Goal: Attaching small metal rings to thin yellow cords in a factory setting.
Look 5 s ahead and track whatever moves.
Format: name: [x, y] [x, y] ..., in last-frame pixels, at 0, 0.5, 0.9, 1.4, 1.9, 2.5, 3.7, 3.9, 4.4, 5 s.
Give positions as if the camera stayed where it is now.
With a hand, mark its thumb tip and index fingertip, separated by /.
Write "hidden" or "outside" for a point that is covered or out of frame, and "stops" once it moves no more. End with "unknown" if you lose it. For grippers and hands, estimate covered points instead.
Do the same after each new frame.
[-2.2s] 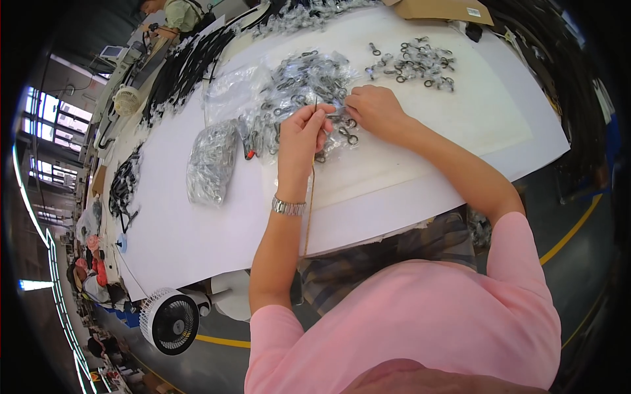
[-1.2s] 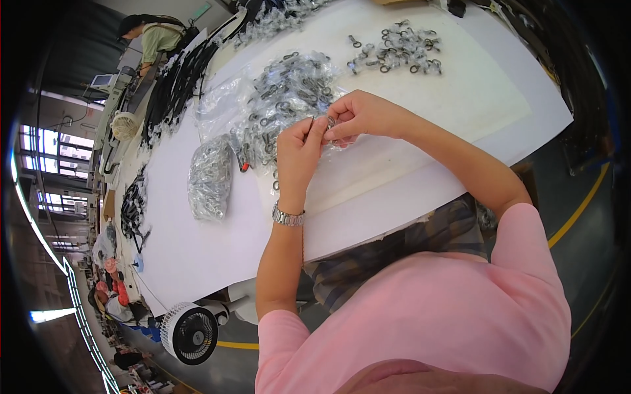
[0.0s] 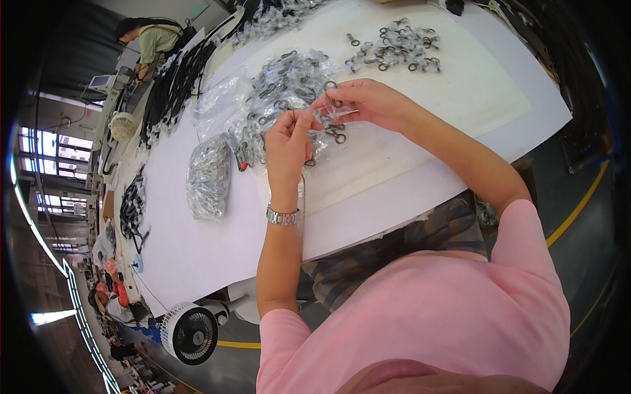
thin metal pick with yellow tape and cord: [297, 136] [322, 149] [313, 146] [302, 139] [300, 141] [298, 137] [304, 140] [305, 137] [276, 143] [309, 148]
metal ring clasp in clear wrapper: [332, 97] [331, 118] [328, 120] [316, 113] [322, 113] [319, 111] [328, 132] [325, 131] [322, 129] [323, 123]
left hand: [310, 112]/[316, 119] [336, 124]/[344, 126] [330, 124]/[336, 126] [313, 117]/[317, 114] [315, 117]/[319, 112] [314, 115]/[317, 115] [319, 119]/[323, 122] [320, 119]/[320, 121] [280, 117]/[284, 110] [323, 126]/[334, 111]
right hand: [329, 96]/[324, 110] [329, 95]/[314, 111] [329, 102]/[321, 115] [335, 89]/[325, 100] [336, 89]/[325, 100] [333, 92]/[323, 103] [329, 124]/[329, 134] [327, 128]/[328, 135] [327, 128]/[333, 135] [330, 120]/[340, 131]

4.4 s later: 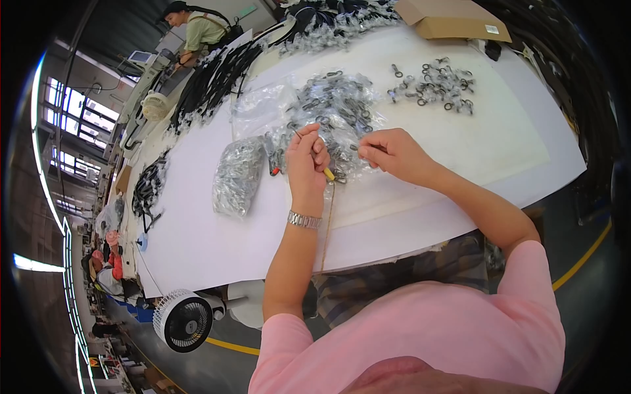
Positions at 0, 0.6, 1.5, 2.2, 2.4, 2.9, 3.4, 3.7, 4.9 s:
thin metal pick with yellow tape and cord: [314, 155] [344, 165] [334, 135] [330, 134] [339, 139] [341, 147] [346, 156] [350, 157] [339, 129]
metal ring clasp in clear wrapper: hidden hidden hidden [362, 102] [360, 120] [367, 142] [373, 146] [381, 155] [381, 125]
left hand: [322, 130]/[326, 125] [362, 147]/[373, 135] [339, 128]/[349, 129] [340, 121]/[347, 122] [356, 126]/[360, 129] [362, 140]/[363, 144] [363, 142]/[358, 157] [364, 143]/[354, 156] [358, 117]/[359, 123]
right hand: [365, 149]/[369, 157] [369, 142]/[376, 154] [390, 110]/[386, 98] [367, 99]/[369, 100] [366, 117]/[371, 118] [371, 141]/[373, 144] [372, 144]/[377, 151] [370, 146]/[368, 153] [373, 121]/[371, 134]

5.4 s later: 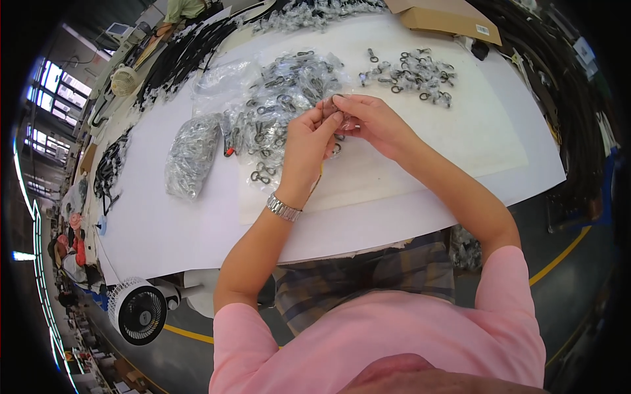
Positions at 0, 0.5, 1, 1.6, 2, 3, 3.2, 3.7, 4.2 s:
thin metal pick with yellow tape and cord: [322, 133] [326, 139] [323, 137] [325, 138] [306, 132] [295, 127] [294, 127] [306, 129] [310, 127]
left hand: [342, 114]/[344, 112] [343, 116]/[350, 125] [342, 113]/[348, 121] [346, 118]/[353, 120] [327, 109]/[331, 110] [315, 102]/[316, 102] [314, 102]/[315, 101] [331, 110]/[329, 115] [332, 107]/[335, 118]
right hand: [339, 96]/[326, 107] [344, 91]/[327, 103] [338, 94]/[324, 106] [346, 93]/[328, 101] [353, 88]/[338, 98] [355, 83]/[338, 95] [355, 84]/[339, 92] [352, 90]/[336, 92] [342, 101]/[326, 101]

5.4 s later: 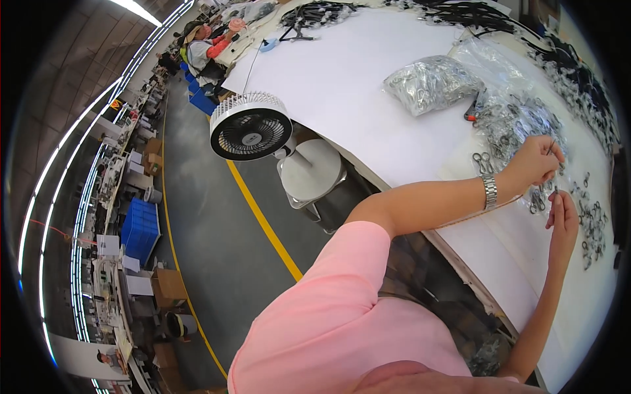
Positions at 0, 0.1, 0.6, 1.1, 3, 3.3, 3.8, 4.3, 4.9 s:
thin metal pick with yellow tape and cord: [544, 160] [538, 148] [551, 190] [549, 168] [537, 173] [537, 179] [534, 190] stops
metal ring clasp in clear wrapper: hidden hidden hidden hidden [548, 196] [541, 210] [556, 194] [555, 192] [557, 188]
left hand: [556, 163]/[555, 167] [552, 155]/[553, 160] [560, 201]/[555, 206] [555, 171]/[552, 175] [550, 183]/[549, 184] [550, 192]/[542, 187] [556, 195]/[551, 202] [553, 193]/[549, 198] [557, 191]/[554, 195]
right hand: [559, 196]/[553, 194] [563, 194]/[555, 194] [566, 196]/[559, 196] [594, 207]/[599, 192] [546, 199]/[538, 199] [543, 202]/[533, 201] [566, 186]/[551, 174] [564, 189]/[552, 183] [576, 191]/[564, 187]

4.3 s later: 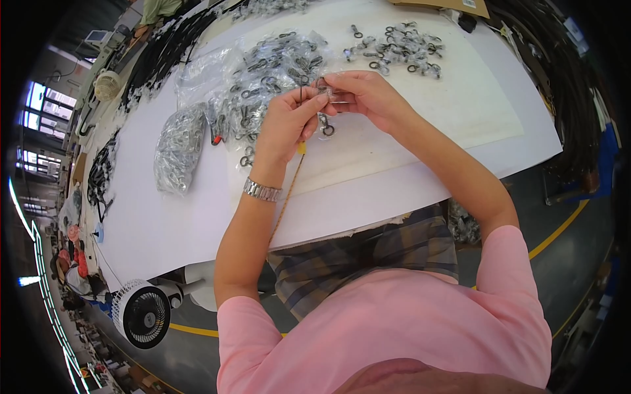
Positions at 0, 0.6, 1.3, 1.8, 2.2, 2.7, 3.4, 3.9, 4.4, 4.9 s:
thin metal pick with yellow tape and cord: [302, 118] [299, 117] [291, 104] [290, 103] [295, 106] [295, 111] [287, 113] [291, 107] [295, 104] [282, 127]
metal ring clasp in clear wrapper: [326, 90] [323, 85] [325, 86] [319, 84] [321, 86] [319, 84] [315, 96] [318, 103] [318, 100] [311, 96]
left hand: [323, 94]/[327, 101] [322, 89]/[327, 93] [316, 88]/[319, 85] [310, 86]/[310, 80] [316, 88]/[314, 81] [315, 86]/[314, 78] [299, 81]/[314, 88] [312, 90]/[309, 96] [315, 89]/[315, 88] [308, 99]/[322, 92]
right hand: [330, 75]/[320, 85] [344, 60]/[331, 73] [346, 58]/[329, 69] [337, 68]/[323, 72] [337, 71]/[323, 73] [330, 77]/[316, 80] [322, 85]/[314, 102] [318, 103]/[315, 112] [324, 100]/[328, 104] [323, 96]/[325, 112]

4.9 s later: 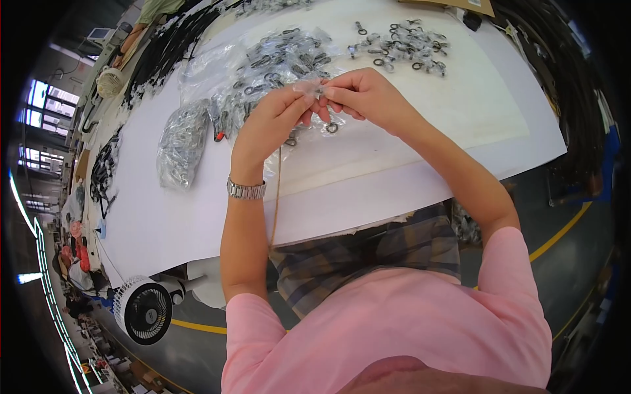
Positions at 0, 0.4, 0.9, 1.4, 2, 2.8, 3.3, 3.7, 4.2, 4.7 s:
thin metal pick with yellow tape and cord: [286, 123] [305, 99] [286, 92] [319, 92] [306, 96] [321, 95] [326, 107] [322, 117] [314, 115] [303, 106]
metal ring clasp in clear wrapper: [315, 92] [323, 85] [350, 52] hidden hidden hidden hidden hidden hidden hidden
metal ring clasp in clear wrapper: [337, 103] [337, 103] [337, 103] [350, 93] [336, 85] [353, 79] [357, 80] [345, 84] [339, 92] [328, 80]
left hand: [312, 95]/[327, 88] [320, 91]/[331, 77] [300, 83]/[309, 82] [329, 84]/[321, 81] [324, 80]/[328, 92] [338, 89]/[340, 99] [346, 94]/[350, 103] [338, 90]/[347, 100] [335, 95]/[340, 99] [325, 87]/[329, 87]
right hand: [328, 93]/[330, 109] [330, 89]/[331, 105] [358, 79]/[355, 69] [364, 92]/[356, 87] [346, 73]/[342, 65] [362, 62]/[357, 64] [365, 62]/[360, 64] [347, 61]/[339, 63] [343, 72]/[328, 83] [356, 59]/[342, 71]

